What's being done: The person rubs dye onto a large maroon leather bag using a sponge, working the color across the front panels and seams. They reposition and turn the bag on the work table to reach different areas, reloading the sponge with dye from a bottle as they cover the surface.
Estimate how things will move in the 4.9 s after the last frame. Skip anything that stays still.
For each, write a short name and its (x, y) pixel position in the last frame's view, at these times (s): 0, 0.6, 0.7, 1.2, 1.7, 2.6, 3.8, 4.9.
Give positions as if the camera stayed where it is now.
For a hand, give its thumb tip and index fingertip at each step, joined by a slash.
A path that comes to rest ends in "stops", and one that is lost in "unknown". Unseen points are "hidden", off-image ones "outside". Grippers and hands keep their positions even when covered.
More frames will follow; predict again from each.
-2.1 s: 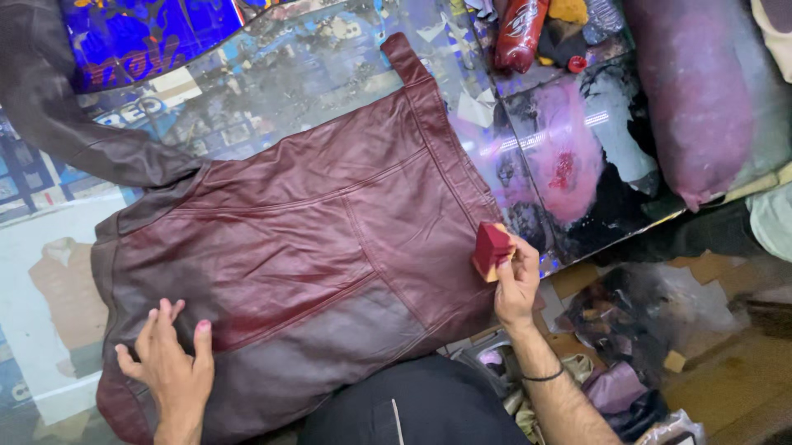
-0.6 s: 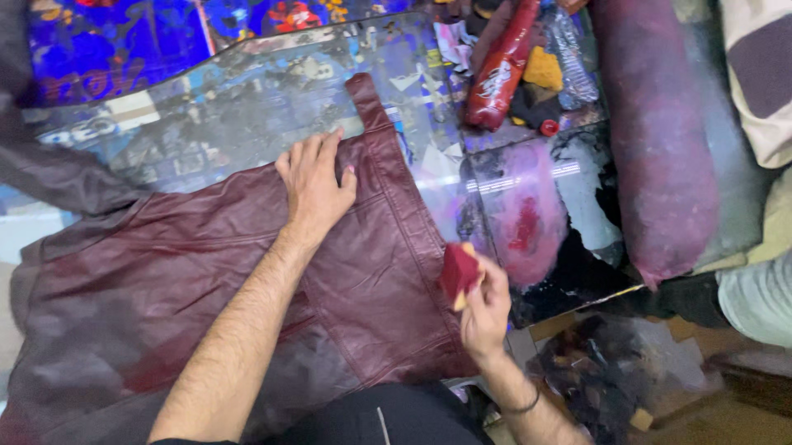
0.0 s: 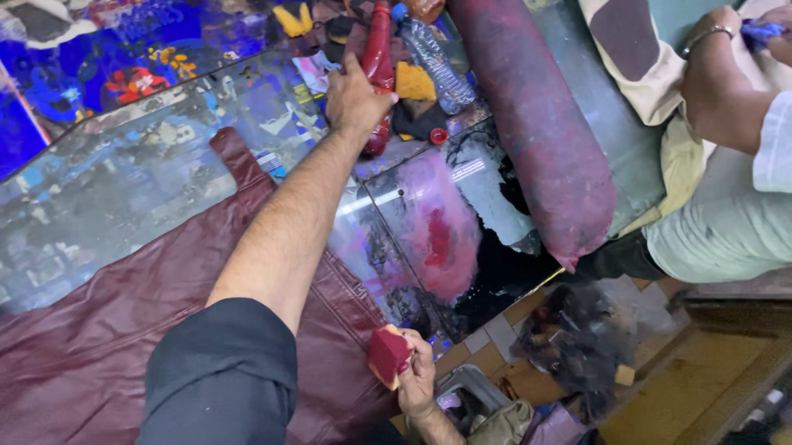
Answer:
red dye bottle: (379, 77) (351, 156) (350, 177) (363, 220) (370, 201) (347, 168) (328, 161) (337, 160)
left hand: (399, 99)/(349, 55) (371, 167)/(346, 129) (369, 193)/(343, 148) (378, 223)/(353, 179) (384, 209)/(363, 169) (354, 180)/(364, 149) (347, 165)/(354, 147) (360, 163)/(364, 146)
right hand: (402, 364)/(404, 337) (397, 360)/(400, 334) (395, 361)/(399, 334) (392, 361)/(393, 335) stops

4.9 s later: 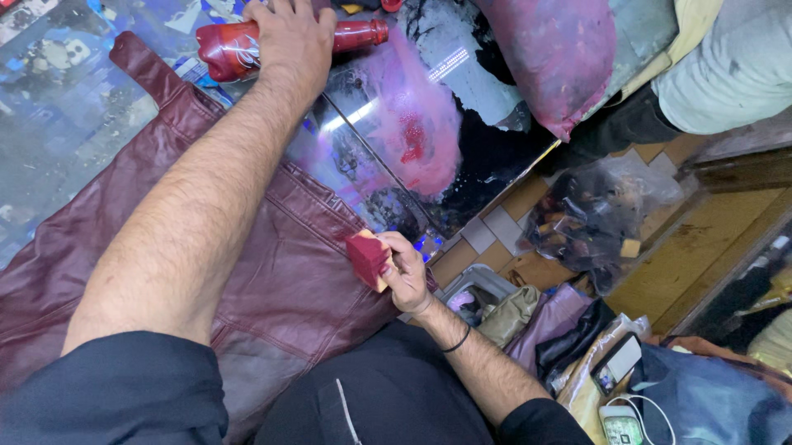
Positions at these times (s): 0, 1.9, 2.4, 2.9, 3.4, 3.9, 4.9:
maroon leather jacket: (229, 284) (229, 284) (229, 284) (229, 284) (229, 284) (140, 353) (110, 379)
dye-stained yellow sponge: (368, 260) (415, 61) (427, 124) (413, 142) (432, 160) (303, 308) outside
red dye bottle: (285, 44) hidden outside outside stops
right hand: (384, 268)/(380, 241) (409, 73)/(413, 48) (419, 128)/(423, 109) (425, 152)/(419, 135) (445, 163)/(439, 156) (320, 307)/(302, 287) outside

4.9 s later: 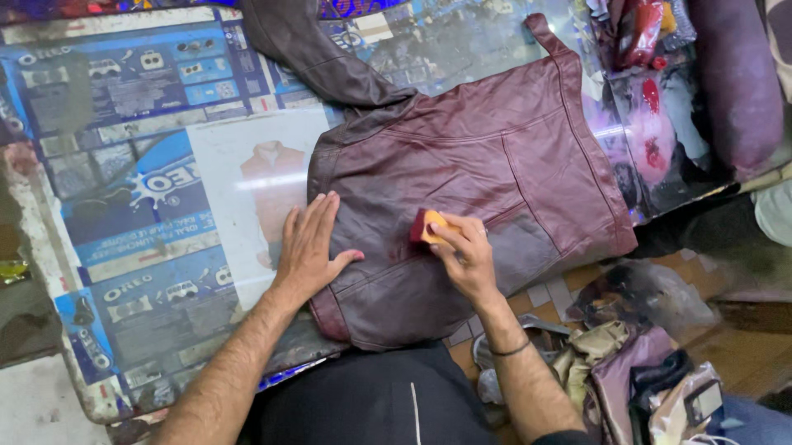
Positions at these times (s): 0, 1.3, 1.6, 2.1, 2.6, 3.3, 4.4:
dye-stained yellow sponge: (428, 227) (372, 240) (358, 220) (432, 153) (397, 160) (385, 148) (343, 147)
left hand: (362, 258)/(336, 196) (367, 293)/(319, 231) (369, 293)/(318, 232) (348, 238)/(315, 196) (342, 129)/(333, 128) (334, 127)/(321, 118) (328, 135)/(316, 119)
right hand: (437, 244)/(441, 223) (393, 236)/(376, 222) (379, 217)/(364, 208) (427, 171)/(429, 150) (398, 181)/(388, 169) (381, 165)/(376, 149) (347, 166)/(336, 154)

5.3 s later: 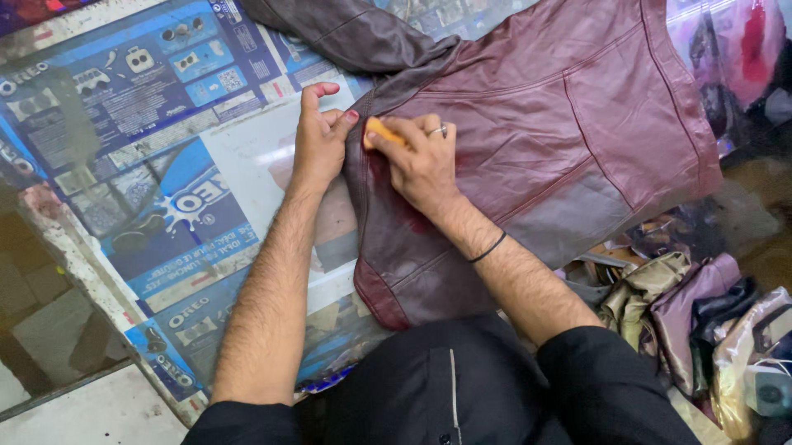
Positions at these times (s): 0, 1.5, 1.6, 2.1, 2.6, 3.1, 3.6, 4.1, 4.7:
dye-stained yellow sponge: (381, 132) (378, 187) (392, 170) (385, 148) (422, 128) (408, 191) (372, 163) (366, 205) (391, 192)
left hand: (356, 110)/(337, 83) (348, 127)/(329, 107) (349, 127)/(329, 108) (355, 117)/(336, 96) (349, 133)/(333, 123) (353, 156)/(361, 170) stops
right hand: (381, 157)/(363, 144) (394, 184)/(374, 177) (406, 187)/(385, 181) (389, 156)/(390, 136) (417, 147)/(416, 131) (416, 196)/(405, 179) (381, 184)/(371, 172) (375, 204)/(364, 193) (393, 220)/(376, 209)

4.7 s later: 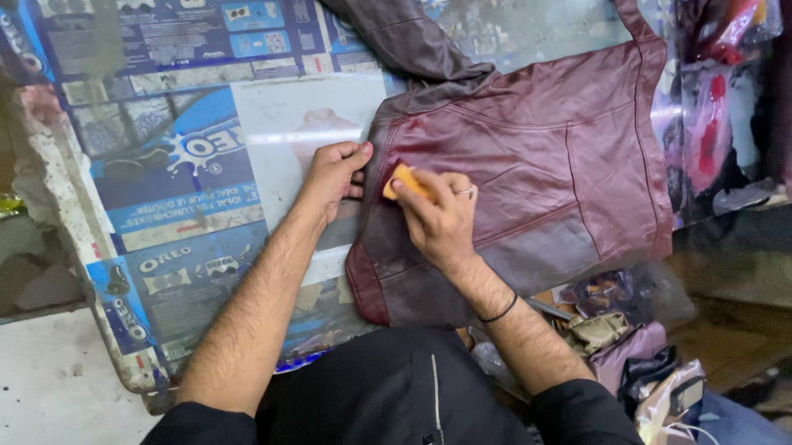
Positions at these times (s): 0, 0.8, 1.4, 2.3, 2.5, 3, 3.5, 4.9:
maroon leather jacket: (507, 179) (486, 187) (474, 186) (475, 189) (477, 186) (485, 181) (490, 178) (511, 182)
dye-stained yellow sponge: (405, 183) (422, 204) (361, 230) (366, 225) (381, 213) (416, 191) (376, 196) (383, 194)
left hand: (371, 142)/(378, 159) (379, 174)/(381, 179) (381, 164)/(385, 174) (378, 164)/(384, 175) (377, 166)/(383, 177) (379, 162)/(379, 171) (376, 152)/(383, 168) (369, 161)/(371, 169)
right hand: (398, 211)/(387, 195) (429, 209)/(432, 191) (380, 236)/(358, 222) (379, 235)/(366, 222) (387, 229)/(372, 216) (417, 215)/(414, 197) (385, 212)/(371, 199) (385, 215)/(377, 201)

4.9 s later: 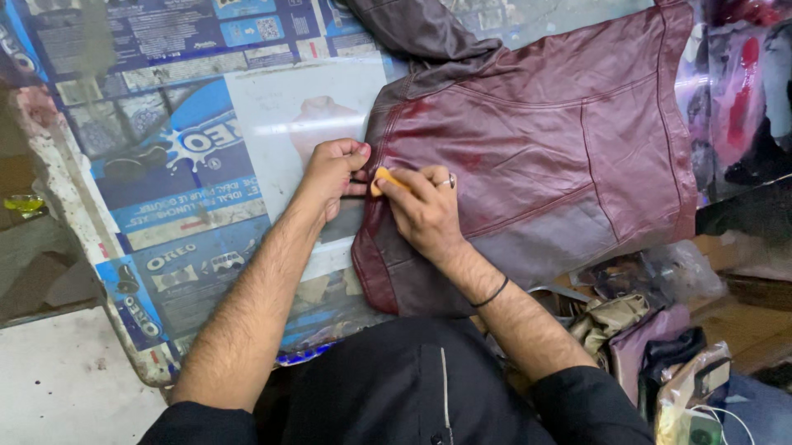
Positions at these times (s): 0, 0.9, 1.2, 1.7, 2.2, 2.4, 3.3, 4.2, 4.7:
maroon leather jacket: (520, 163) (509, 164) (504, 164) (502, 166) (501, 166) (502, 168) (509, 165) (484, 186) (484, 192)
dye-stained yellow sponge: (385, 180) (431, 179) (426, 191) (401, 170) (398, 203) (366, 224) (444, 180) (373, 228) (387, 192)
left hand: (371, 147)/(374, 155) (380, 149)/(367, 156) (381, 149)/(378, 159) (384, 145)/(391, 154) (383, 146)/(390, 156) (383, 146)/(388, 156) (356, 187)/(356, 174) (368, 253)/(340, 229) (370, 253)/(339, 233)
right hand: (388, 202)/(378, 189) (428, 199)/(431, 179) (425, 209)/(429, 190) (403, 191)/(395, 177) (393, 226)/(384, 213) (378, 234)/(366, 221) (443, 198)/(446, 179) (397, 217)/(373, 213) (403, 216)/(379, 211)

